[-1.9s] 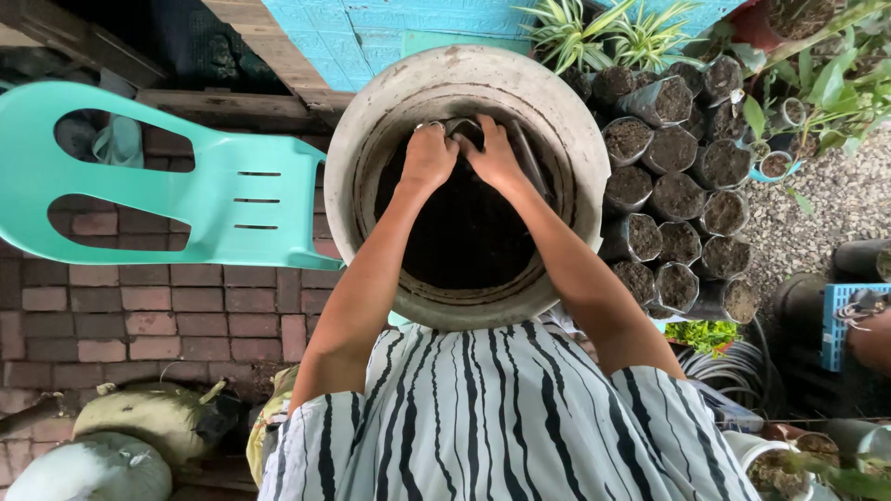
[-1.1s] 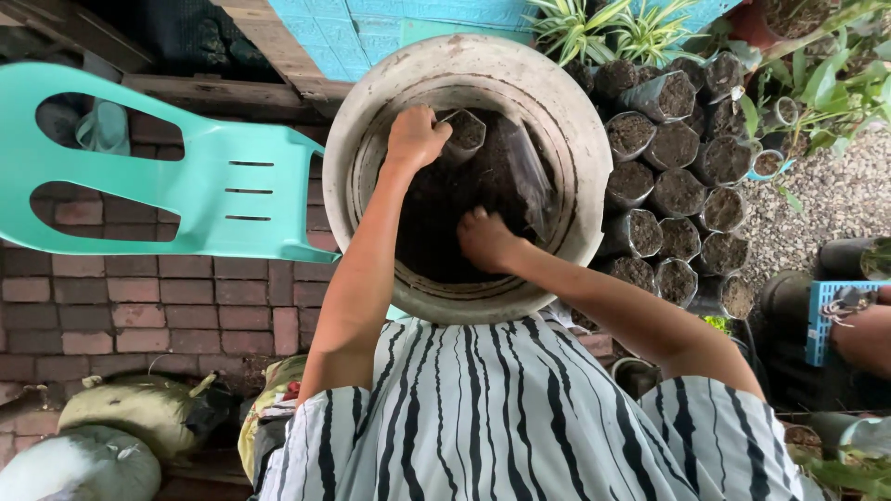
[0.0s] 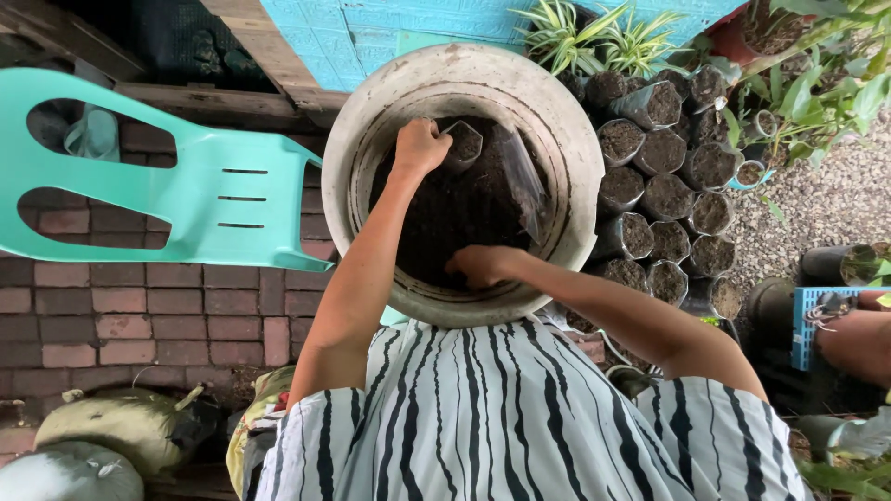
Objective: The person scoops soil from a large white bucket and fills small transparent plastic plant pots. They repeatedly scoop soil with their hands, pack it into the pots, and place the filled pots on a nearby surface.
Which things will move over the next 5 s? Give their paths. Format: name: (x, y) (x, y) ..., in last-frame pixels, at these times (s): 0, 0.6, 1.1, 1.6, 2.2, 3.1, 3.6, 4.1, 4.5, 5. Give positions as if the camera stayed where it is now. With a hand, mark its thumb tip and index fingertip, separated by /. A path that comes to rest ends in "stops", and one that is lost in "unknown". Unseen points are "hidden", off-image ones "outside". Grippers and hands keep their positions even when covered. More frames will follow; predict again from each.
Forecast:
soil-filled clear plastic pot: (461, 145) (459, 136) (462, 143) (461, 143) (461, 145) (462, 138) (450, 135) stops
left hand: (447, 139)/(435, 143) (447, 133)/(438, 134) (447, 134)/(435, 134) (444, 133)/(429, 122) (439, 136)/(447, 128) (441, 129)/(448, 123) (437, 137)/(431, 132) stops
right hand: (470, 281)/(450, 274) (466, 129)/(466, 122) (466, 121)/(471, 115) (461, 125)/(471, 123) (460, 128)/(468, 115) (470, 118)/(471, 109) (456, 134)/(457, 121) (462, 145)/(453, 129) (464, 139)/(456, 124) (466, 142)/(456, 117)

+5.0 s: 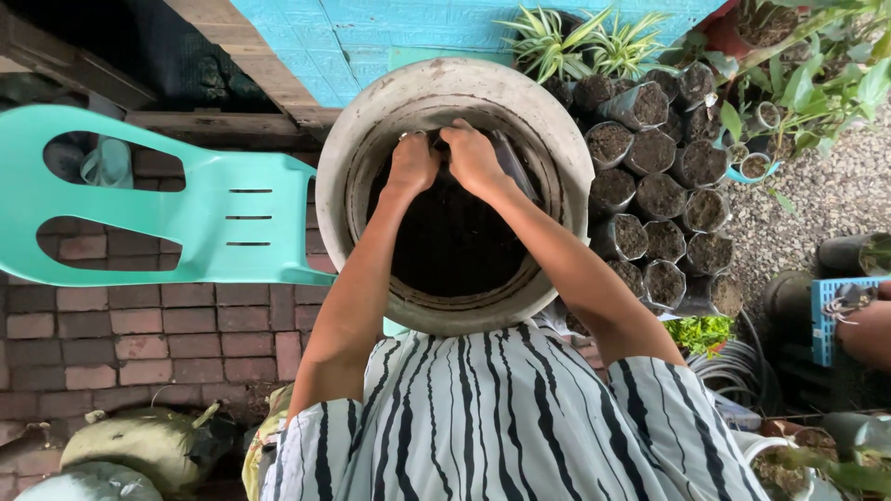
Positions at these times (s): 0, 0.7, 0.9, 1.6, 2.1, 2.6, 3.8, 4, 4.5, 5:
soil-filled clear plastic pot: (439, 147) (446, 148) (446, 147) (447, 156) (449, 153) (449, 150) (464, 161) (465, 163) (539, 152) (742, 112)
left hand: (436, 152)/(426, 148) (425, 132)/(415, 129) (433, 129)/(417, 117) (437, 151)/(441, 135) (442, 151)/(439, 133) (435, 121)/(445, 135) (465, 186)/(448, 130) (453, 175)/(455, 134) (528, 178)/(553, 127) (721, 134)/(773, 85)
right hand: (456, 151)/(445, 128) (451, 149)/(464, 141) (443, 157)/(466, 130) (449, 144)/(464, 140) (451, 136)/(460, 147) (443, 153)/(469, 135) (479, 167)/(479, 162) (475, 180)/(475, 176) (561, 163)/(562, 152) (796, 185)/(808, 174)

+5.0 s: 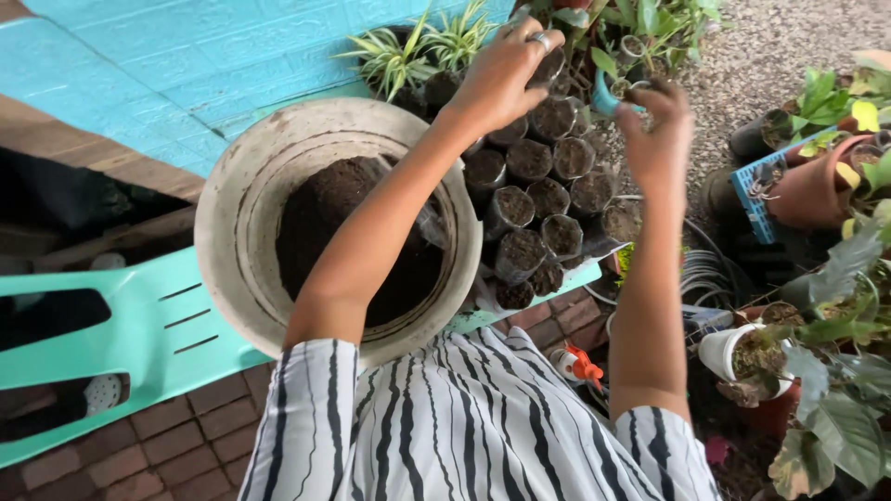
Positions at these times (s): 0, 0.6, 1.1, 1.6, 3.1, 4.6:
soil-filled clear plastic pot: (546, 65) (574, 69) (557, 81) (557, 75) hidden (525, 79)
left hand: (541, 90)/(556, 33) (544, 100)/(563, 44) (540, 98)/(546, 74) (536, 97)/(544, 75) (497, 118)/(495, 76) (409, 174)/(398, 174)
right hand: (622, 108)/(629, 94) (587, 41)/(575, 50) (586, 62)/(588, 46) (567, 64)/(571, 52) (508, 96)/(519, 66) (463, 154)/(459, 147)

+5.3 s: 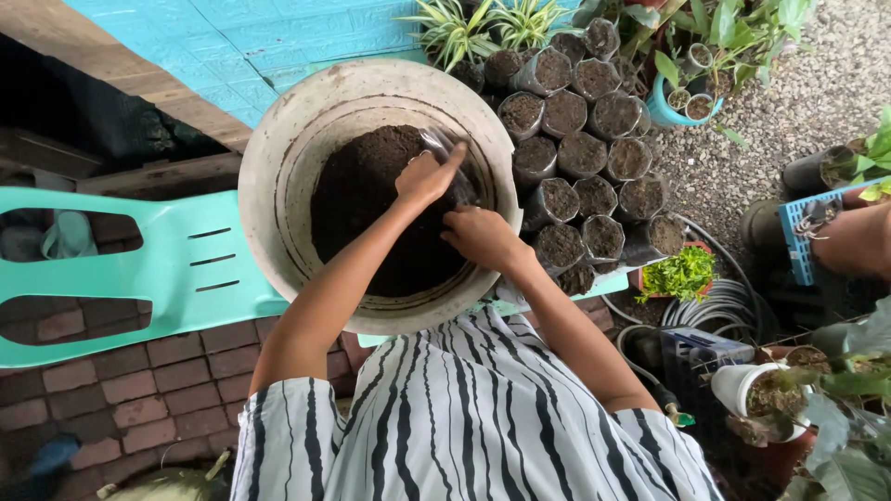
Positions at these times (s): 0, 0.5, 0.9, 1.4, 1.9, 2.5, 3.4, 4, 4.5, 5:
clear plastic bag pot: hidden (445, 169) (441, 161) (425, 187) (429, 213) (435, 165) (375, 137) (335, 134) (341, 127) (355, 128)
stack of flat clear plastic bags: (454, 170) (454, 170) (454, 170) (454, 170) (454, 170) (454, 170) (454, 170) (453, 184) (454, 181) (438, 201)
left hand: (461, 148)/(435, 174) (439, 159)/(427, 164) (421, 177)/(425, 163) (419, 166)/(415, 168) (414, 186)/(415, 192) (424, 185)/(419, 176) (355, 152)/(365, 130) (326, 150)/(325, 123) (327, 146)/(325, 107) (340, 146)/(343, 107)
right hand: (445, 236)/(451, 229) (451, 212)/(451, 206) (485, 126)/(451, 138) (426, 173)/(439, 175) (437, 169)/(432, 174) (446, 158)/(442, 157) (388, 151)/(405, 134) (462, 175)/(464, 143) (466, 172)/(468, 149) (451, 203)/(465, 160)

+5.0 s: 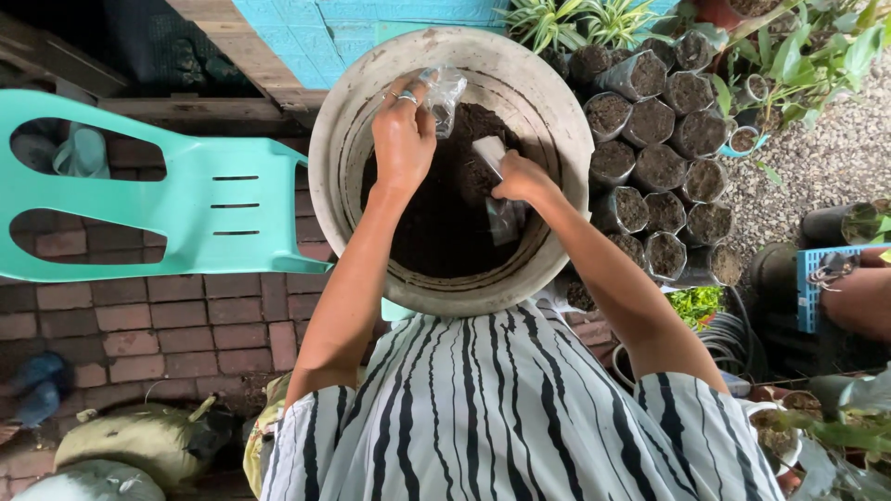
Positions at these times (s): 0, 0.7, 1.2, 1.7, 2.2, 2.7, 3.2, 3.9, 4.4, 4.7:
clear plastic bag pot: (439, 97) (425, 79) (416, 92) (413, 84) (415, 80) (413, 81) (409, 87) (432, 107) (432, 113) (436, 115)
stack of flat clear plastic bags: (500, 188) (521, 126) (417, 223) (426, 178) stops
single flat clear plastic bag: hidden hidden (516, 152) (497, 129) (495, 131) (430, 148) hidden hidden hidden hidden
left hand: (419, 113)/(433, 74) (404, 102)/(410, 58) (397, 105)/(395, 74) (398, 104)/(400, 67) (399, 102)/(398, 80) (398, 106)/(395, 69) (394, 103)/(393, 67) (409, 118)/(420, 107) stops
right hand: (494, 196)/(515, 158) (522, 135)/(525, 92) (411, 211)/(410, 184) (504, 156)/(500, 135) (529, 110)/(534, 100) (417, 189)/(413, 164) (415, 211)/(412, 199) (468, 182)/(461, 152) (492, 195)/(489, 184) (505, 149)/(510, 138)

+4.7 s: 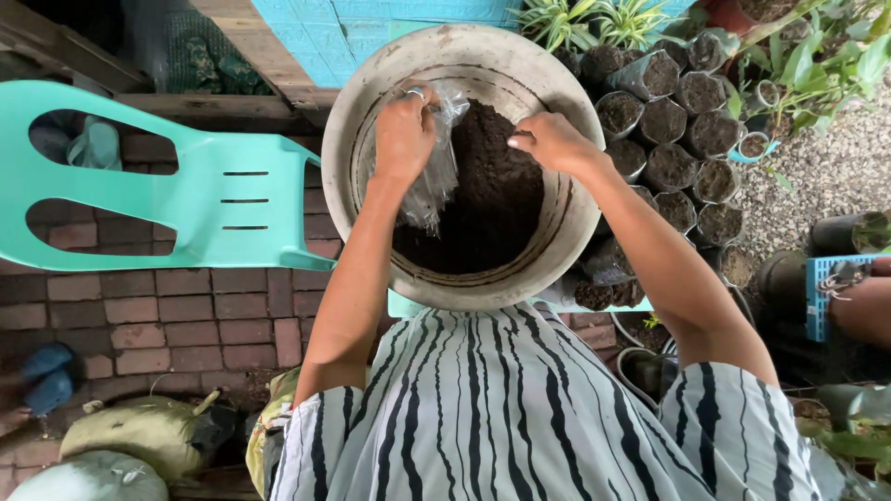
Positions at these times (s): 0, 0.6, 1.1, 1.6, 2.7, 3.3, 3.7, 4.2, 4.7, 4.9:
clear plastic bag pot: (444, 109) (493, 128) (492, 144) (508, 165) (497, 173) (511, 173) (510, 165) (520, 159) (528, 166) (522, 173)
left hand: (424, 112)/(433, 104) (475, 124)/(485, 114) (478, 139)/(482, 141) (494, 161)/(502, 161) (483, 167)/(489, 167) (494, 169)/(515, 160) (496, 159)/(514, 149) (522, 178)/(515, 171) (520, 184)/(534, 157) (518, 185)/(544, 157)
right hand: (512, 145)/(517, 134) (523, 172)/(516, 162) (538, 155)/(542, 153) (540, 171)/(541, 170) (480, 243)/(498, 199) (486, 274)/(485, 235) (521, 208)/(521, 186) (518, 151)/(532, 140) (547, 174)/(556, 149) (542, 167)/(552, 151)

